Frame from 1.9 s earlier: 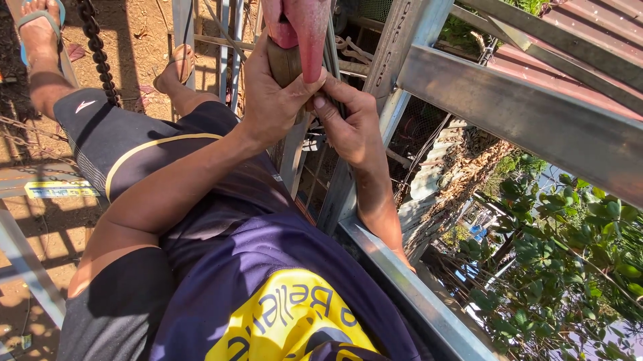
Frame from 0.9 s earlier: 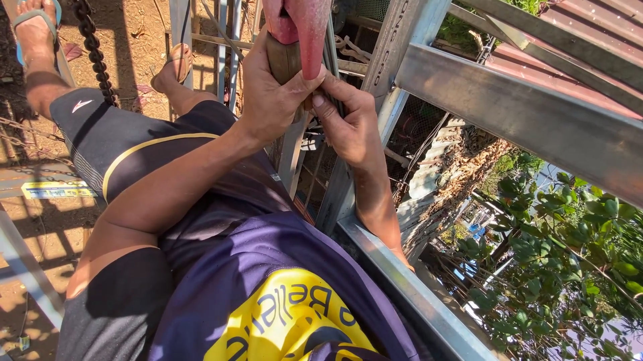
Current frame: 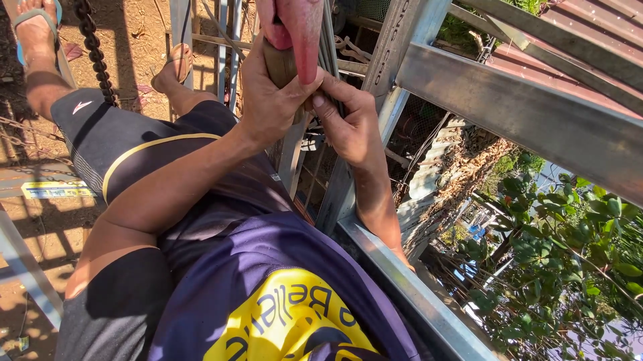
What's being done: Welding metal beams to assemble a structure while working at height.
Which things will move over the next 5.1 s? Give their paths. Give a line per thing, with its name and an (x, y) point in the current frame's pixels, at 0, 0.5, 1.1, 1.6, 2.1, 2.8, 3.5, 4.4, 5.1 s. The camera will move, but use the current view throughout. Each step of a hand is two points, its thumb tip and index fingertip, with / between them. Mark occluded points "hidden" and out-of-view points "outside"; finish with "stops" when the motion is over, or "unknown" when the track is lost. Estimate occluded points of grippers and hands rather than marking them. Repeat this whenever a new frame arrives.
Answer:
red welding electrode holder: (291, 26) (238, 73) (248, 82) (244, 92) (69, 95) (172, 99) (214, 83) (265, 94) (270, 91)
bundle of welding rods: (328, 46) (286, 138) (292, 133) (284, 134) (515, 258) (523, 205) (264, 76) (213, 67) (228, 66)
left hand: (323, 71)/(305, 43) (281, 147)/(264, 125) (281, 149)/(268, 134) (279, 156)/(265, 143) (194, 135)/(185, 128) (237, 148)/(227, 140) (255, 139)/(246, 132) (292, 153)/(275, 127) (295, 144)/(279, 131)
right hand: (313, 94)/(298, 74) (281, 142)/(268, 106) (290, 145)/(276, 111) (272, 149)/(255, 136) (404, 206)/(394, 184) (498, 182)/(465, 176) (294, 140)/(288, 104) (250, 192)/(250, 145) (264, 171)/(269, 145)

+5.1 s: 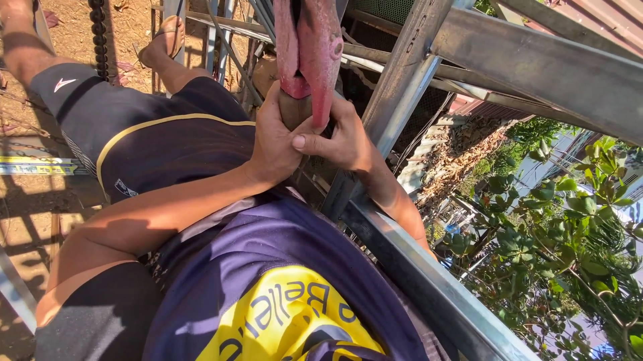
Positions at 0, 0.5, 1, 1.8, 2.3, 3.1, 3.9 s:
right hand: (291, 139)/(295, 112) (286, 146)/(289, 120) (285, 142)/(289, 120) (284, 142)/(296, 125) (286, 143)/(298, 122) (287, 139)/(293, 113) (287, 140)/(298, 122)

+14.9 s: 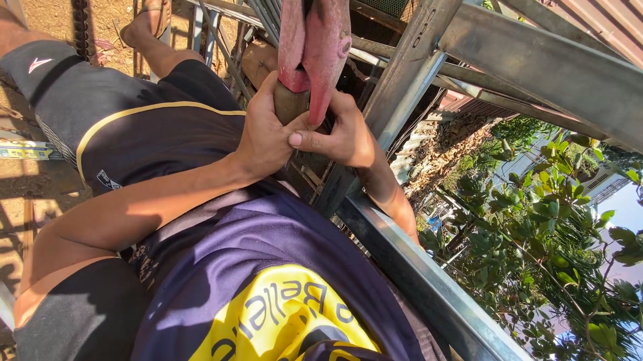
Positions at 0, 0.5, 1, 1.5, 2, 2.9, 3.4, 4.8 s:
red welding electrode holder: (310, 46) (312, 44) (314, 43) (268, 27) (232, 3) outside (265, 9) (266, 10)
bundle of welding rods: (268, 20) (268, 19) (272, 20) (307, 58) (553, 155) (269, 110) (274, 111) (273, 105)
left hand: (330, 111)/(311, 93) (329, 110)/(310, 91) (328, 112)/(310, 92) (303, 71)/(284, 60) (277, 47)/(263, 50) (287, 38)/(276, 51) (291, 38)/(273, 19) (280, 24)/(264, 19)
right hand: (288, 138)/(301, 123) (286, 135)/(299, 120) (284, 135)/(299, 119) (298, 107)/(293, 65) (443, 182)/(521, 152) (269, 31)/(257, 48) (282, 47)/(268, 47) (274, 32)/(263, 51)

